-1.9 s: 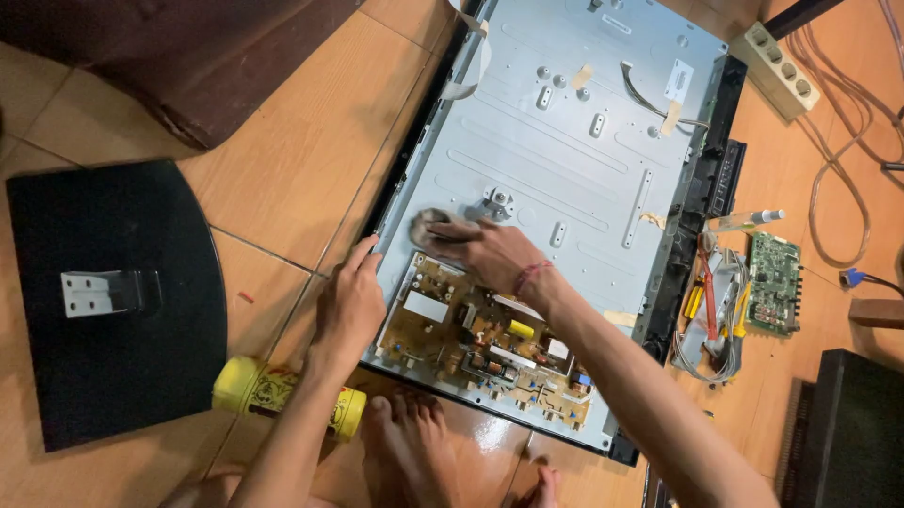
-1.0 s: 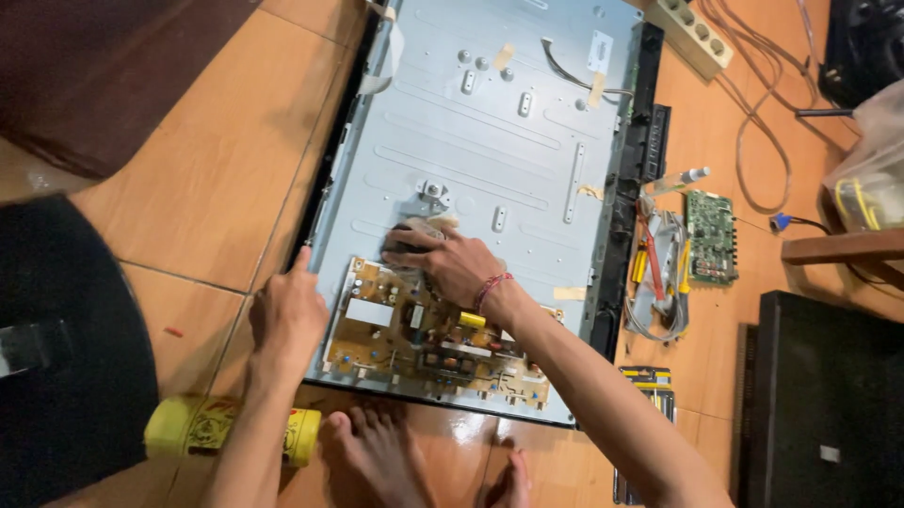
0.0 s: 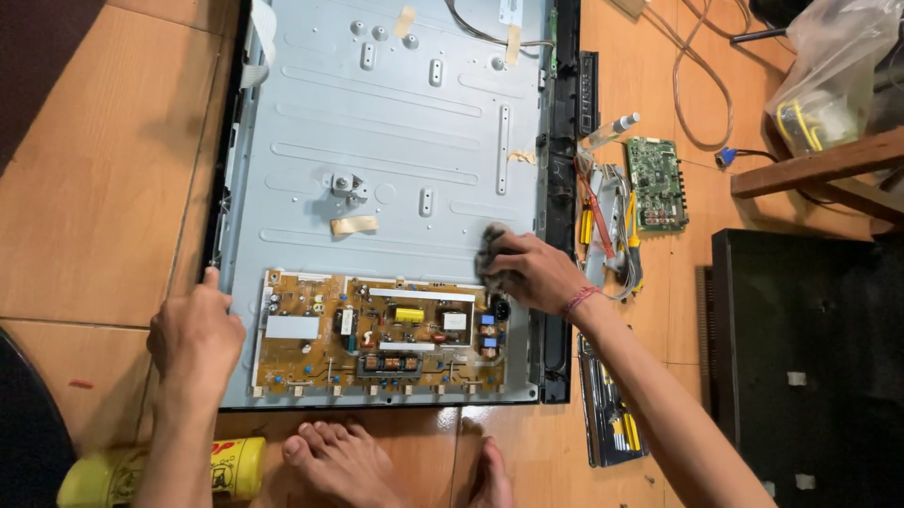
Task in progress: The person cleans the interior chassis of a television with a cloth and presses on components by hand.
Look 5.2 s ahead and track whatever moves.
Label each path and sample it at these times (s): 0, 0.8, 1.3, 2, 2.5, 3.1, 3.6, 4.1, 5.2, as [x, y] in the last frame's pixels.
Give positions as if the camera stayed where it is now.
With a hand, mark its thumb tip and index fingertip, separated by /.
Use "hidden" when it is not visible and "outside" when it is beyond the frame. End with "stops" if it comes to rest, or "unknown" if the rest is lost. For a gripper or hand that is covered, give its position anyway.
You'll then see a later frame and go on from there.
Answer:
grey cleaning cloth: [494, 254] [444, 240] [444, 240] [444, 240] [444, 240] [444, 240] [444, 240] [421, 228] [388, 206]
masking tape strip: [353, 224] [340, 225] [333, 225] [408, 222] [484, 233] [609, 201] [608, 182] [608, 182] hidden
left hand: [222, 317]/[220, 283] [216, 318]/[204, 270] [213, 318]/[203, 272] [223, 286]/[216, 269] [227, 318]/[222, 295] [219, 301]/[222, 304] [210, 300]/[199, 269] [213, 311]/[196, 274] [220, 316]/[204, 270]
right hand: [498, 282]/[487, 274] [345, 234]/[339, 219] [351, 235]/[348, 233] [423, 213]/[423, 198] [487, 230]/[484, 208] [634, 215]/[645, 212] [473, 239]/[489, 197] [440, 226]/[427, 199] [391, 233]/[379, 225]

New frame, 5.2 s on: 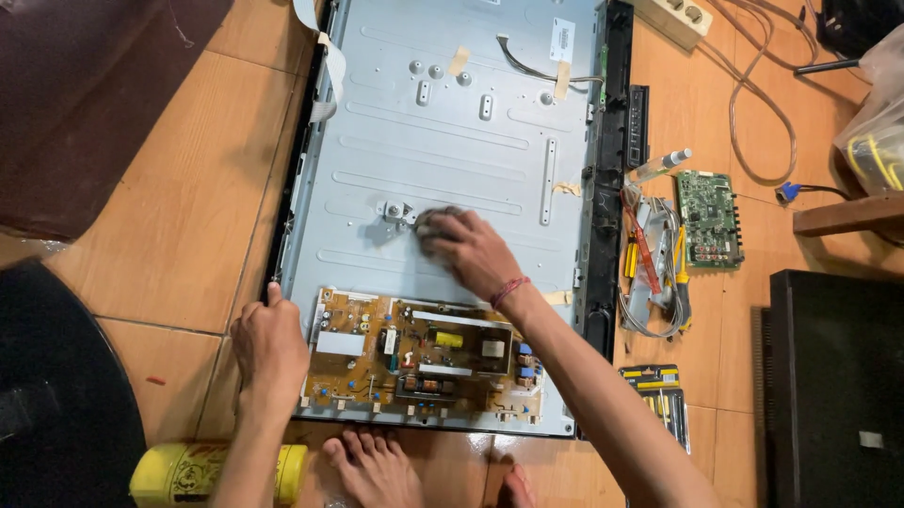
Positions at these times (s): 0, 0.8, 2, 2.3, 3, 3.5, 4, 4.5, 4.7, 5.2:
grey cleaning cloth: [438, 231] [417, 235] [409, 253] stops
masking tape strip: [557, 298] [557, 298] [557, 298] [557, 298] [557, 298] [546, 296] [543, 297] [534, 304] [564, 309] [643, 250]
left hand: [279, 327]/[269, 284] [280, 318]/[268, 284] [284, 330]/[278, 304] [283, 331]/[276, 303] [284, 332]/[273, 290] [283, 326]/[278, 293] [367, 317]/[350, 281] [545, 352]/[523, 301] stops
right hand: [439, 257]/[428, 250] [440, 276]/[414, 245] [580, 293]/[567, 294] [575, 293]/[574, 288] [577, 293]/[578, 290] [557, 295]/[557, 292] [557, 294]/[562, 294] [553, 313]/[557, 309] [585, 313]/[586, 319] [689, 282]/[692, 293]

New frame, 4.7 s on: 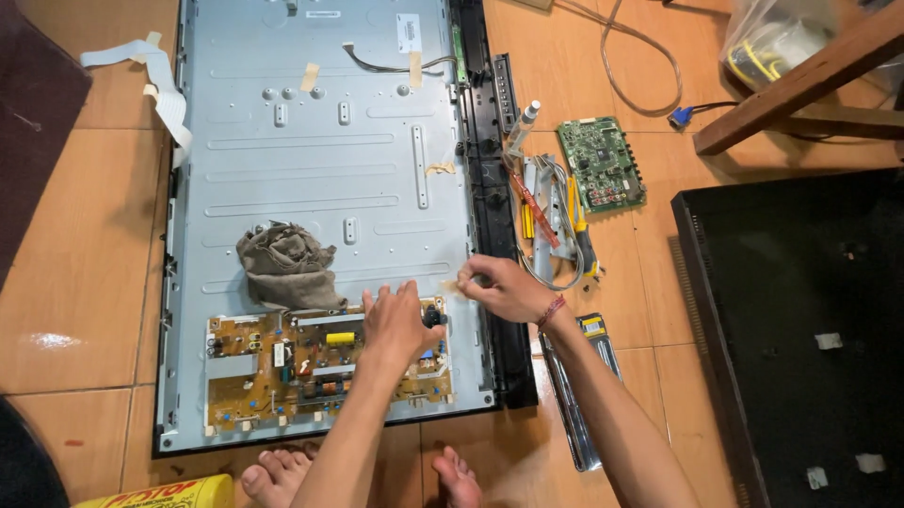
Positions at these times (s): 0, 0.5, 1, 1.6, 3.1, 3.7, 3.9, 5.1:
masking tape strip: [455, 286] [528, 211] stops
crinkled masking tape strip: [441, 169] [441, 169] [441, 169] [441, 169] [438, 173] [439, 175] [440, 176] [462, 182]
left hand: [440, 332]/[411, 288] [443, 338]/[411, 288] [446, 345]/[415, 305] [448, 347]/[413, 297] [456, 343]/[412, 306] [456, 341]/[411, 306] [453, 340]/[411, 307] [460, 334]/[410, 300]
right hand: [459, 284]/[464, 290] [561, 230]/[567, 240] [465, 276]/[471, 270] [476, 269]/[477, 273] [428, 173]/[428, 172] [430, 164]/[428, 168] [445, 176]/[439, 179] [477, 191]/[467, 192]

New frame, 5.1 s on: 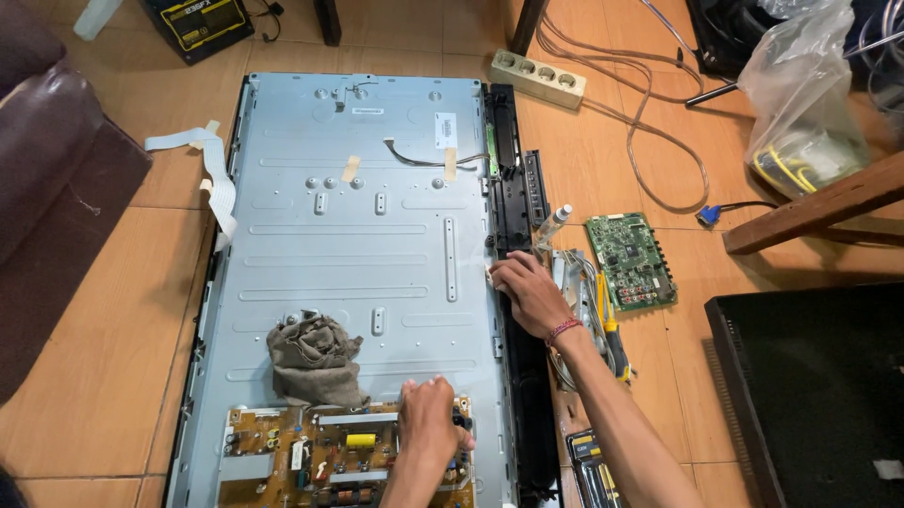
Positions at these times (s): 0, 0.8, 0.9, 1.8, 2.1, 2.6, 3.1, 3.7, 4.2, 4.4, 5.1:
grey cleaning cloth: [314, 360] [314, 360] [314, 360] [314, 360] [314, 360] [323, 368] [465, 199] [466, 335] [468, 217] [471, 325] [431, 310]
crinkled masking tape strip: [492, 274] [592, 313] [594, 311] [616, 299] stops
left hand: [486, 440]/[434, 396] [475, 442]/[442, 401] [474, 440]/[442, 384] [452, 473]/[445, 436] [339, 434]/[335, 408] [293, 380]/[308, 344] [341, 369]/[335, 313] [312, 357]/[313, 309] [297, 357]/[310, 310] [292, 356]/[309, 310] [293, 360]/[313, 317]
right hand: [507, 287]/[497, 288] [597, 321]/[597, 315] [610, 336]/[599, 312] outside/[550, 507] [518, 444]/[473, 410] [330, 385]/[307, 356] [483, 210]/[473, 191] [468, 366]/[460, 335] [472, 244]/[465, 214] [493, 357]/[471, 326] [448, 348]/[423, 318]

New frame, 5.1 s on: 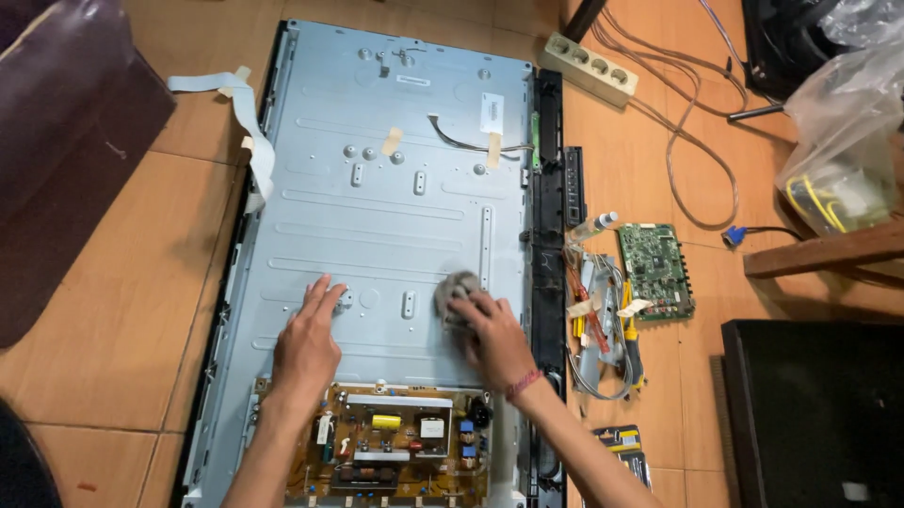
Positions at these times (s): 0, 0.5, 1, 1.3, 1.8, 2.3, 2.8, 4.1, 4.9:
grey cleaning cloth: [458, 299] [379, 263] [384, 215] [267, 205] [294, 177] [314, 214] [278, 172] [294, 25] [300, 28]
left hand: [322, 336]/[344, 295] [321, 326]/[345, 290] [279, 325]/[275, 287] [262, 318]/[265, 295] [256, 270]/[264, 246] [260, 248]/[239, 220] [236, 222]/[238, 220] [239, 208]/[243, 219] [240, 210]/[244, 222]
right hand: [470, 339]/[449, 307] [410, 290]/[382, 270] [415, 240]/[391, 208] [298, 215]/[261, 196] [325, 192]/[297, 168] [333, 242]/[316, 215] [300, 198]/[270, 178] [315, 52]/[297, 19] [322, 50]/[309, 21]

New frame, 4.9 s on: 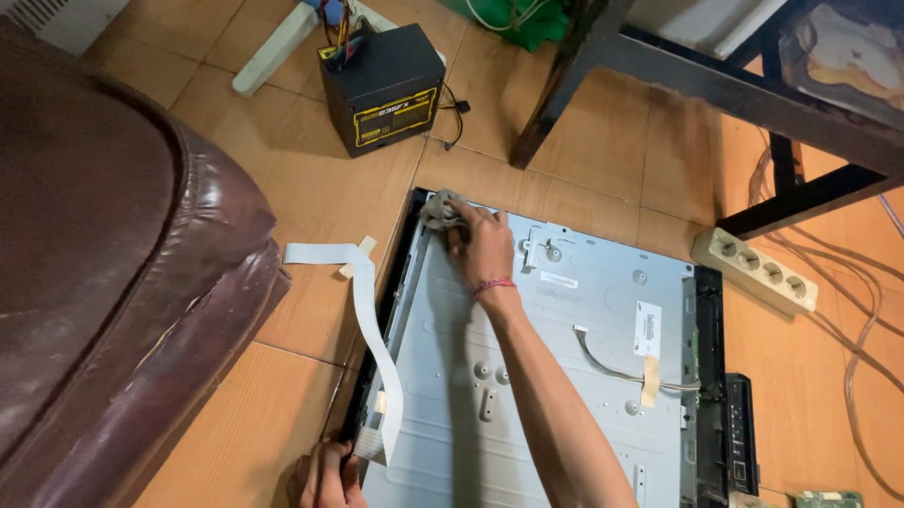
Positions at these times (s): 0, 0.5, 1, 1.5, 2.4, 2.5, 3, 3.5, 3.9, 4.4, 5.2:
grey cleaning cloth: [442, 212] [444, 344] [483, 264] [533, 295] [516, 413] [528, 431] [515, 414] [515, 414] [515, 414] [515, 414] [532, 343]
short masking tape piece: [531, 360] [531, 360] [531, 360] [531, 360] [531, 360] [531, 360] [527, 360] [674, 449] [821, 499] [776, 489] [776, 489]
left hand: [356, 461]/[350, 451] [353, 463]/[351, 453] [354, 458]/[349, 448] [354, 459]/[345, 444] outside/[495, 483] outside/[489, 468] [527, 503]/[535, 417] outside/[524, 421] outside/[492, 406] [517, 507]/[497, 419] outside/[482, 428]
right hand: [460, 234]/[451, 202] [455, 379]/[449, 343] [494, 292]/[494, 257] [550, 316]/[549, 278] [525, 451]/[513, 413] [538, 414]/[532, 408] [543, 370]/[531, 370] [718, 479]/[733, 485] outside [656, 498]/[658, 472] [541, 365]/[534, 348]

